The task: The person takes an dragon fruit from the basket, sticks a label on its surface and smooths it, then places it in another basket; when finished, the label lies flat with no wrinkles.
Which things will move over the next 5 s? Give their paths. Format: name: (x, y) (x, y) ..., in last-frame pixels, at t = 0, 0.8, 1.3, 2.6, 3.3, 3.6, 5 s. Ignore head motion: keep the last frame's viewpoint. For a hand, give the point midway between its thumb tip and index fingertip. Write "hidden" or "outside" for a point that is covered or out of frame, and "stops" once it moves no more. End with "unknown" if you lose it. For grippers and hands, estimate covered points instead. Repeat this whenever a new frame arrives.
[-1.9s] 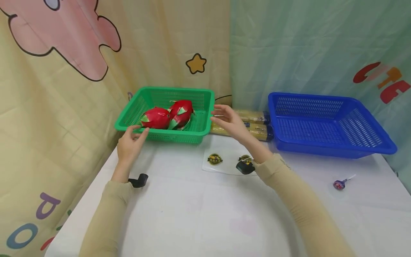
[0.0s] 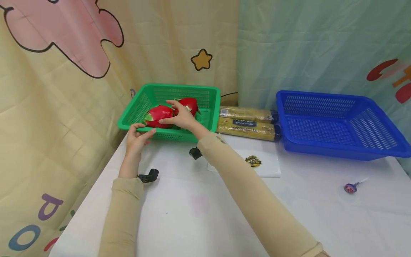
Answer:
red dragon fruit: (159, 116) (166, 112) (206, 108) (247, 181) (247, 181) stops
round gold and black label: (253, 161) (253, 161) (253, 161) (253, 161) (253, 161) (252, 161) (267, 176)
left hand: (147, 127) (147, 127) (147, 121) (238, 183) (238, 180) (239, 181) (241, 185)
right hand: (161, 111) (166, 107) (217, 107) (256, 180) (251, 154) (250, 159) (268, 175)

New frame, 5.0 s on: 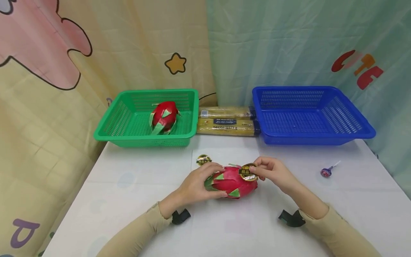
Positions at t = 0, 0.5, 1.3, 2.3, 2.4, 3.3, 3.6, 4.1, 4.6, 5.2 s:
round gold and black label: (249, 172) (242, 179) (240, 188) (237, 188) (236, 188) (237, 184) (237, 184) (237, 187) stops
left hand: (225, 184) (226, 185) (233, 176) (235, 180) (236, 185) (231, 176) (229, 174) (232, 177) (231, 177) (235, 187)
right hand: (251, 171) (245, 178) (230, 183) (232, 179) (233, 178) (235, 174) stops

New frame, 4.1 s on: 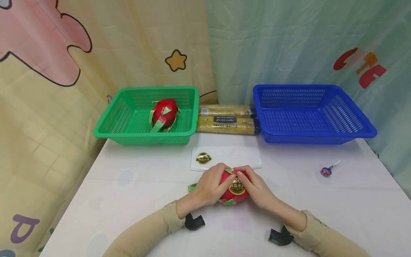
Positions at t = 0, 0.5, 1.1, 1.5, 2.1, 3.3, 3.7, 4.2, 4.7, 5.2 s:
red dragon fruit: (231, 186) (232, 187) (232, 187) (231, 186) (230, 186) (290, 101) (286, 109) (281, 120) stops
round gold and black label: (236, 186) (237, 186) (236, 186) (237, 184) (234, 183) (305, 96) (291, 104) (285, 117) stops
left hand: (231, 175) (230, 176) (234, 185) (233, 180) (230, 174) (259, 136) (267, 135) (265, 136) (194, 96) (145, 93)
right hand: (235, 173) (236, 172) (235, 173) (234, 172) (233, 174) (300, 98) (295, 103) (289, 113) (245, 102) (196, 126)

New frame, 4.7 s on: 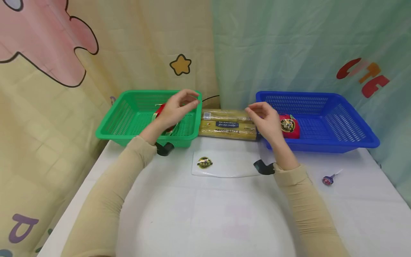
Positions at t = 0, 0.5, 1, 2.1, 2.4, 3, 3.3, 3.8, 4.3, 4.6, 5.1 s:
red dragon fruit: (164, 116) (164, 116) (164, 116) (169, 117) (170, 116) (187, 105) (211, 116) (235, 158) (228, 188) stops
left hand: (198, 101) (149, 96) (145, 107) (155, 118) (158, 113) (171, 108) (189, 125) (214, 172) (219, 187) stops
right hand: (248, 108) (198, 130) (194, 132) (194, 133) (194, 133) (210, 120) (232, 112) (245, 156) (237, 186) stops

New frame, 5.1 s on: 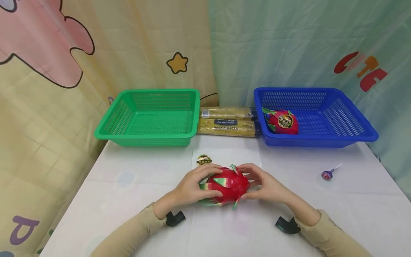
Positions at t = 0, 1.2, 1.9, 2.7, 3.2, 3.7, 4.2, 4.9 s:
round gold and black label: (204, 160) (204, 160) (203, 161) (205, 158) (234, 158) (243, 182) (236, 181) (232, 180)
left hand: (221, 184) (192, 161) (194, 162) (194, 162) (199, 159) (224, 185) (221, 175) (220, 175)
right hand: (239, 182) (213, 149) (205, 157) (208, 153) (235, 155) (243, 177) (234, 176) (230, 173)

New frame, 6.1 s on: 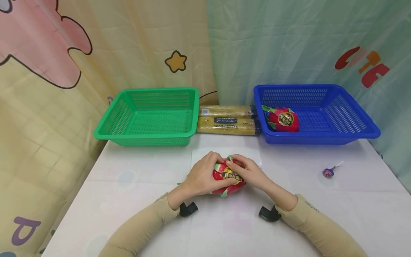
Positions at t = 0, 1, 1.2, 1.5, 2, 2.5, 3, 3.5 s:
left hand: (228, 173) (222, 163) (221, 163) (222, 162) (223, 165) stops

